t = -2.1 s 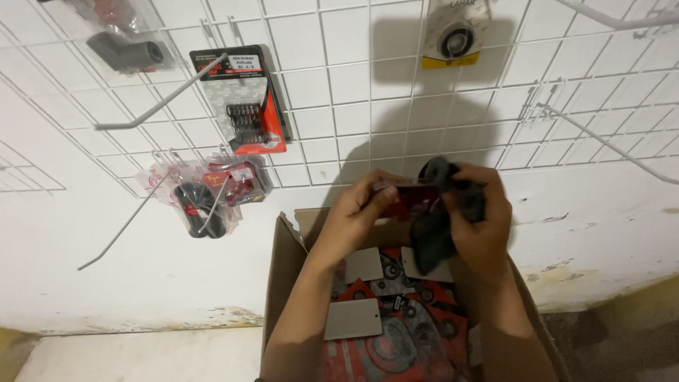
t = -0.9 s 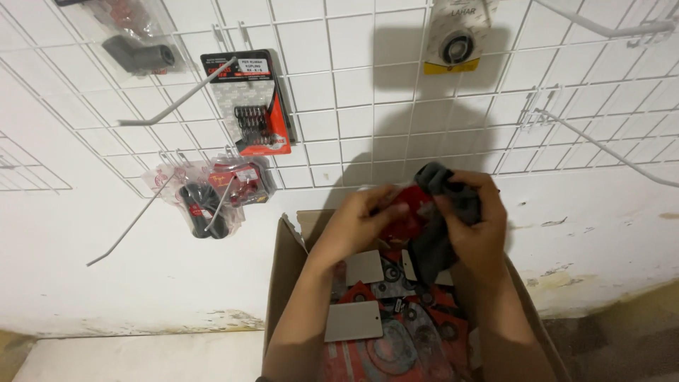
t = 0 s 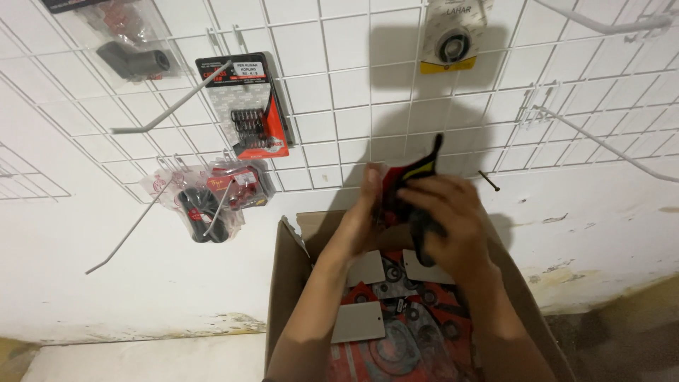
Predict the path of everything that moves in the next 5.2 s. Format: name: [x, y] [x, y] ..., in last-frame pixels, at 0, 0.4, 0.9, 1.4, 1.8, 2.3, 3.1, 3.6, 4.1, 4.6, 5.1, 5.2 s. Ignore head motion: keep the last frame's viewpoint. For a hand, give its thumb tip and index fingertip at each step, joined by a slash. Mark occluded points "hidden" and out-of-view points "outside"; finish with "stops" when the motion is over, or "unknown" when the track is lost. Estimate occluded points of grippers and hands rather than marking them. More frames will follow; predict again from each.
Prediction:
red plastic parts packet: [392, 193] [395, 197] [393, 184] [366, 165] [393, 186] [396, 218] [388, 201] [401, 179] [399, 175] [396, 179] [377, 201] [391, 200]
dark grey cleaning cloth: [420, 202] [428, 198] [426, 236] [406, 216] [478, 209] [416, 181] [410, 184] [391, 202] [386, 205] [382, 204] [398, 195] [419, 190]
left hand: [371, 160]/[386, 168] [375, 167]/[380, 166] [427, 200]/[397, 159] [389, 173]/[372, 149] [390, 160]/[395, 155] [385, 177]/[416, 192] [363, 168]/[406, 162] [362, 160]/[393, 155] [353, 158]/[400, 162] [353, 164]/[371, 163] [362, 154]/[383, 148] [362, 167]/[374, 165]
right hand: [431, 219]/[400, 193] [436, 216]/[410, 192] [429, 196]/[436, 181] [422, 218]/[424, 206] [495, 179]/[530, 163] [414, 212]/[410, 183] [427, 222]/[406, 192] [407, 227]/[378, 207] [370, 232]/[378, 210] [385, 217]/[382, 187] [401, 204]/[397, 178] [422, 192]/[420, 167]

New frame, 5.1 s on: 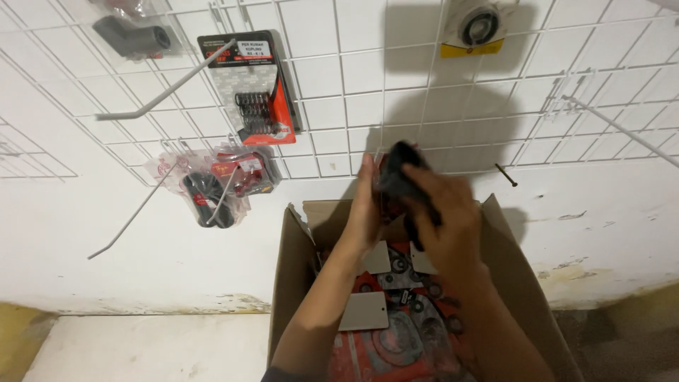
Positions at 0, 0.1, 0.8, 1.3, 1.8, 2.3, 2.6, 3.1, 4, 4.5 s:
red plastic parts packet: [384, 191] [398, 190] [393, 203] [396, 191] [396, 200] [418, 170] [402, 200] [407, 191] [416, 178] [405, 178]
dark grey cleaning cloth: [406, 186] [429, 180] [404, 181] [431, 177] [416, 184] [404, 188] [429, 184] [425, 187] [401, 205] [414, 196]
left hand: [369, 141]/[391, 135] [369, 155]/[381, 153] [373, 145]/[382, 147] [368, 154]/[389, 144] [380, 155]/[401, 159] [390, 152]/[418, 155] [389, 171]/[433, 160] [398, 167]/[416, 156] [381, 158]/[414, 168] [383, 148]/[401, 149]
right hand: [409, 195]/[406, 167] [432, 183]/[431, 156] [419, 201]/[407, 173] [427, 184]/[442, 153] [412, 194]/[428, 171] [400, 201]/[414, 177] [421, 194]/[442, 169] [416, 197]/[438, 173] [429, 215]/[396, 200] [448, 209]/[417, 196]

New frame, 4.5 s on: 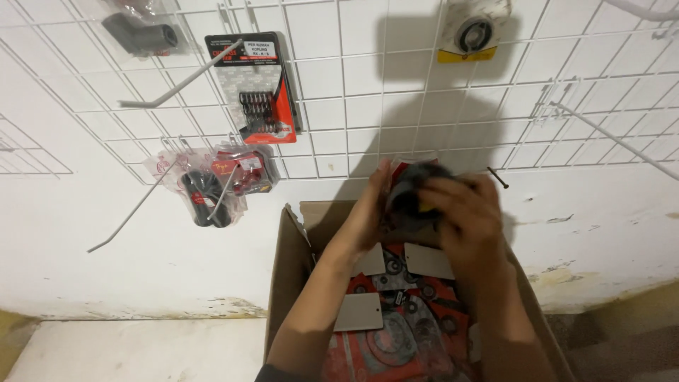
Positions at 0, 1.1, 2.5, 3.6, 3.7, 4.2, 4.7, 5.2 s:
red plastic parts packet: [405, 178] [418, 175] [408, 194] [406, 195] [405, 195] [366, 162] [365, 163] [362, 168]
dark grey cleaning cloth: [415, 195] [411, 203] [451, 183] [442, 185] [446, 187] [396, 204] [385, 212] [393, 214]
left hand: [386, 148]/[401, 151] [384, 160]/[416, 171] [390, 150]/[408, 158] [391, 158]/[406, 160] [388, 165]/[428, 183] [342, 147]/[381, 146] [342, 134]/[375, 141] [319, 163]/[377, 145]
right hand: [447, 208]/[417, 195] [434, 210]/[402, 205] [462, 191]/[459, 164] [454, 192]/[447, 167] [453, 192]/[450, 167] [416, 212]/[395, 198] [408, 225]/[386, 206] [413, 222]/[391, 207]

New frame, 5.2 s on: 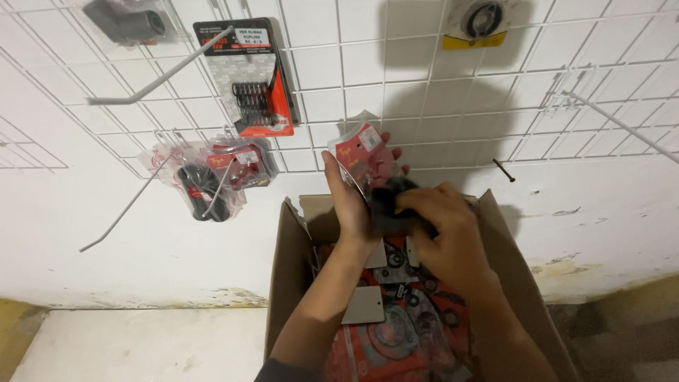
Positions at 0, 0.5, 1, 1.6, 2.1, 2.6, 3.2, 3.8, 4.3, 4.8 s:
red plastic parts packet: [363, 159] [402, 158] [387, 165] [399, 179] [397, 168] [407, 161] [409, 190] [409, 215] [414, 170] [398, 192]
dark grey cleaning cloth: [395, 208] [418, 187] [414, 189] [426, 189] [407, 202] [407, 193] [451, 178] [422, 189] [404, 202] [422, 190]
left hand: [317, 155]/[378, 135] [385, 155]/[413, 142] [347, 129]/[409, 126] [394, 129]/[411, 131] [385, 140]/[401, 141] [384, 150]/[395, 145] [385, 143]/[417, 155] [407, 144]/[419, 154] [386, 154]/[420, 178] [389, 146]/[400, 150]
right hand: [416, 216]/[393, 201] [435, 202]/[427, 170] [436, 203]/[422, 177] [445, 207]/[430, 174] [436, 214]/[415, 189] [427, 205]/[409, 184] [465, 186]/[457, 163] [443, 205]/[424, 186] [432, 206]/[398, 201] [448, 194]/[420, 179]

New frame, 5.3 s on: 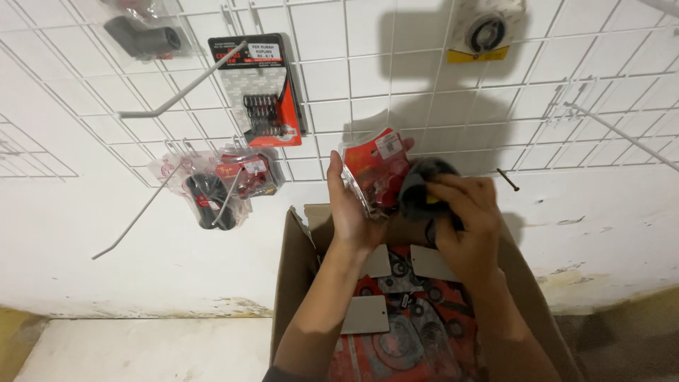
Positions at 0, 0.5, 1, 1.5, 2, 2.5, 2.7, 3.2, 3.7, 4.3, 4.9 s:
red plastic parts packet: [378, 172] [379, 170] [384, 172] [399, 179] [398, 162] [409, 199] [416, 179] [410, 180] [393, 188] [394, 183] [391, 177]
dark grey cleaning cloth: [426, 193] [416, 203] [412, 212] [450, 209] [444, 207] [440, 202] [395, 212] [407, 203] [433, 192] [388, 226] [393, 223]
left hand: [333, 156]/[391, 142] [334, 149]/[393, 141] [337, 149]/[401, 138] [349, 148]/[382, 147] [429, 173]/[413, 154] [412, 162]/[426, 171] [398, 158]/[413, 163] [403, 163]/[413, 168] [385, 160]/[399, 161] [381, 158]/[395, 165] [381, 161]/[394, 163]
right hand: [445, 209]/[424, 188] [440, 218]/[420, 203] [438, 220]/[409, 210] [418, 190]/[439, 170] [423, 189]/[442, 175] [441, 187]/[450, 168] [389, 225]/[401, 203] [411, 215]/[413, 196] [426, 199]/[439, 172] [397, 243]/[386, 227] [401, 244]/[394, 223]

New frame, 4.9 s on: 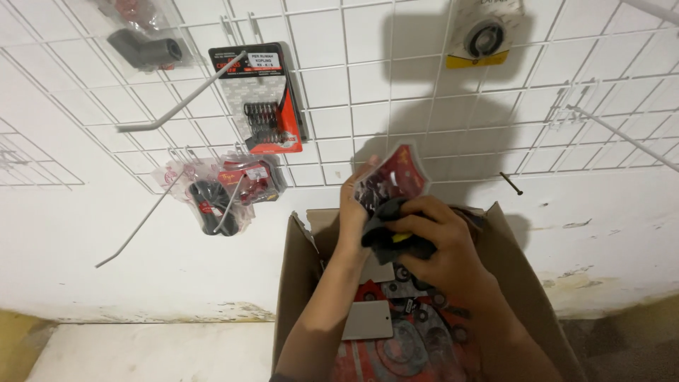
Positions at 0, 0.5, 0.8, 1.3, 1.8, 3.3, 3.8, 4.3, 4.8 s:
red plastic parts packet: [389, 185] [404, 188] [387, 186] [383, 186] [399, 201] [413, 194] [419, 191] [403, 217] [410, 218]
dark grey cleaning cloth: [392, 230] [397, 228] [393, 237] [414, 217] [446, 207] [414, 214] [411, 220] [440, 211] [459, 211]
left hand: [379, 169]/[392, 171] [392, 179]/[403, 181] [384, 151]/[395, 163] [379, 162]/[386, 160] [401, 187]/[410, 183] [412, 182]/[423, 192] [417, 169]/[416, 203] [408, 185]/[423, 197] [413, 184]/[426, 193]
right hand: [400, 251]/[392, 230] [406, 249]/[396, 225] [410, 254]/[395, 235] [423, 234]/[417, 210] [447, 211]/[448, 185] [416, 230]/[416, 203] [414, 237]/[409, 215] [438, 224]/[441, 197] [457, 209]/[461, 182]

